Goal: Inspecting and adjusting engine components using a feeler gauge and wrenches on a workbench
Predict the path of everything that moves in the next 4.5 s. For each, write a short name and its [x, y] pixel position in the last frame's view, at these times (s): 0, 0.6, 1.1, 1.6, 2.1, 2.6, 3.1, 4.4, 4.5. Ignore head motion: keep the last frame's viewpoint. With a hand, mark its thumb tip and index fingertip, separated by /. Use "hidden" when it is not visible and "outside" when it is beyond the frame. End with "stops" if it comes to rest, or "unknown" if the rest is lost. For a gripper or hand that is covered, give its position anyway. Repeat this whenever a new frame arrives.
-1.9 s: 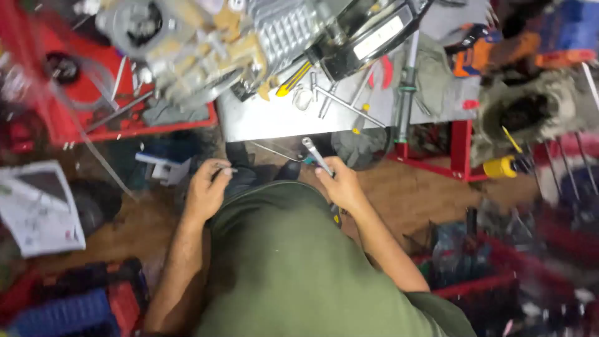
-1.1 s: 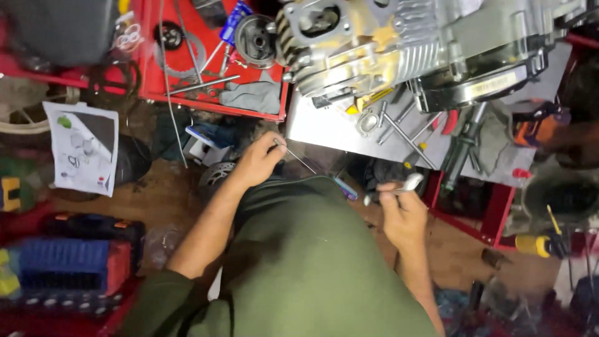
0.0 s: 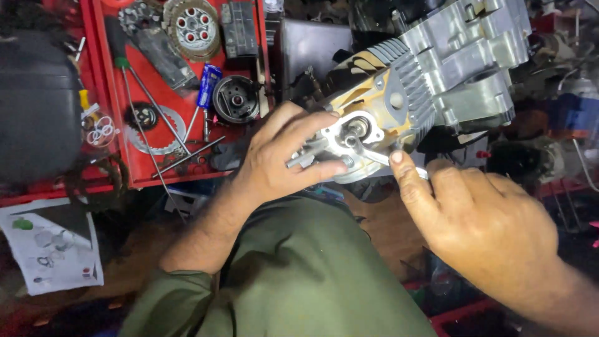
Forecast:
silver ring wrench: [386, 160] [396, 164] [395, 168] [396, 164] [376, 98] [419, 128] [390, 212] hidden hidden
small T-handle valve adjusting tool: [304, 158] [312, 157] [311, 149] [309, 149] [311, 147] [308, 168] hidden [287, 145] [289, 144]
left hand: [340, 166]/[332, 117] [349, 147]/[347, 119] [344, 159]/[341, 91] [342, 158]/[338, 92] [341, 157]/[341, 91] [332, 149]/[339, 142] [345, 137]/[338, 143] [302, 145]/[301, 135] [299, 144]/[296, 137]
right hand: [421, 174]/[403, 156] [435, 184]/[415, 153] [415, 193]/[453, 167] [422, 186]/[459, 164] [365, 73]/[448, 65] [451, 72]/[491, 72] [404, 212]/[401, 198] [300, 163]/[291, 156] [298, 164]/[294, 165]

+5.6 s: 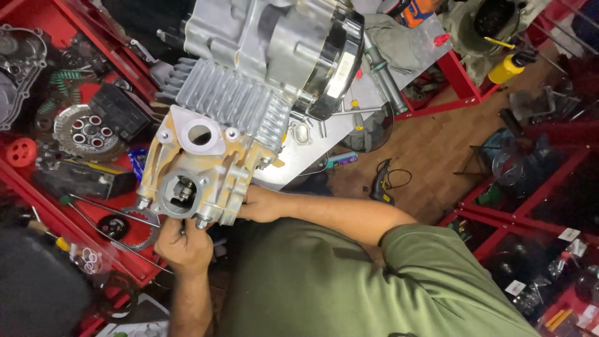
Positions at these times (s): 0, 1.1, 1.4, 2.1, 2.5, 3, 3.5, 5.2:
silver ring wrench: hidden hidden hidden [231, 243] [276, 222] [302, 168] [319, 144] [319, 144]
small T-handle valve adjusting tool: [183, 227] [171, 235] [170, 239] [166, 250] [197, 221] hidden hidden hidden
left hand: [188, 209]/[194, 211] [181, 219]/[176, 206] [253, 229]/[160, 191] [196, 230]/[158, 207] [205, 207]/[200, 201] [184, 215]/[178, 206] [190, 215]/[171, 195] [190, 211]/[170, 183]
right hand: [223, 213]/[223, 219] [255, 214]/[264, 221] [265, 219]/[276, 226] [265, 248]/[252, 228] [299, 221]/[294, 217] [314, 167]/[320, 163] [318, 153]/[311, 151] unknown

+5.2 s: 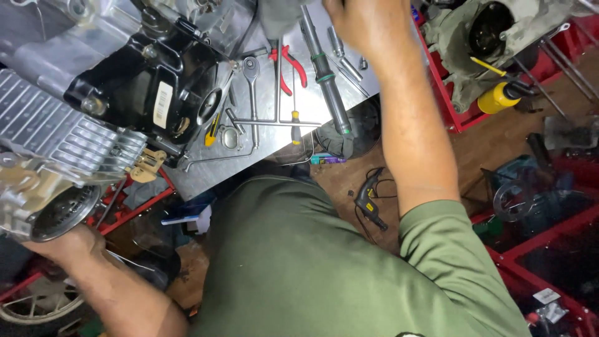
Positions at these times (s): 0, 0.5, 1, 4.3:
left hand: [15, 211]/[15, 178] [91, 217]/[77, 207] [223, 203]/[227, 184] [504, 208]/[504, 195]

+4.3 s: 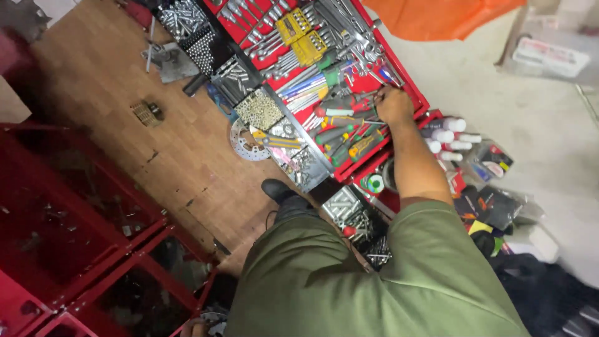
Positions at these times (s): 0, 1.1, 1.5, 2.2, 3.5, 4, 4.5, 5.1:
steel feeler gauge set: hidden hidden [370, 70] [234, 242] [194, 327] outside outside outside
left hand: [224, 320]/[213, 310] [260, 322]/[249, 315] [227, 292]/[230, 286] [218, 278]/[215, 262] outside outside outside outside
right hand: [379, 96]/[378, 92] [377, 103]/[383, 92] [358, 82]/[367, 74] [249, 220]/[236, 218] [175, 296]/[151, 292] outside outside outside

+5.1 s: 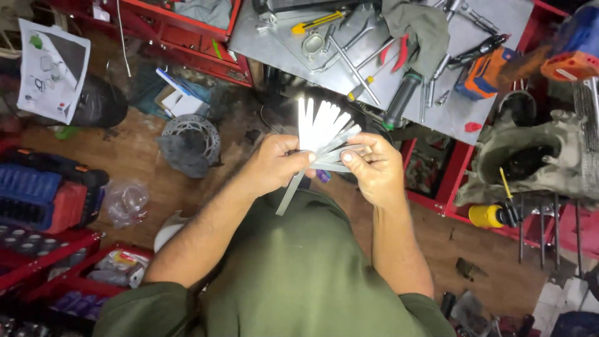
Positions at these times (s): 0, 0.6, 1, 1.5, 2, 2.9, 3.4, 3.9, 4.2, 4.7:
steel feeler gauge set: [320, 142] [308, 107] [252, 58] [254, 64] [268, 82] [264, 88] [361, 113] [430, 139] [377, 122] [330, 128]
grey-green rag: [419, 30] [419, 30] [419, 30] [419, 30] [419, 30] [419, 30] [419, 30] [446, 31] [371, 123] [332, 110]
left hand: [317, 156]/[311, 166] [299, 118]/[299, 123] [235, 61]/[233, 68] [242, 70]/[238, 80] [258, 93]/[255, 102] [261, 76]/[271, 80] [354, 71]/[353, 72] [421, 57]/[421, 54] [358, 134]/[357, 128] [330, 108]/[325, 117]
right hand: [344, 154]/[349, 139] [336, 102]/[340, 102] [282, 87]/[293, 69] [286, 79]/[293, 76] [298, 83]/[302, 79] [246, 111]/[278, 52] [362, 122]/[361, 117] [431, 138]/[422, 135] [374, 133]/[366, 134] [327, 135]/[327, 133]

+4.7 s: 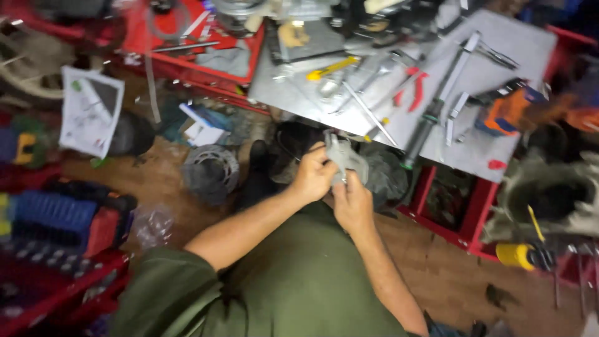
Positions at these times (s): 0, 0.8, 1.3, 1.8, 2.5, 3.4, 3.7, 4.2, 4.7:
small T-handle valve adjusting tool: hidden hidden hidden hidden [239, 105] outside outside outside outside
steel feeler gauge set: [343, 173] [342, 175] [365, 192] [406, 170] outside outside outside outside outside
grey-green rag: [344, 159] [266, 114] [346, 158] [440, 93] hidden hidden hidden hidden hidden
left hand: [343, 156]/[338, 164] [265, 131]/[271, 131] [353, 173]/[350, 175] [426, 98]/[431, 96] [238, 107]/[246, 98] outside outside outside outside
right hand: [340, 180]/[340, 177] [344, 193]/[341, 186] [366, 203]/[367, 188] [397, 184]/[403, 172] outside outside outside outside outside

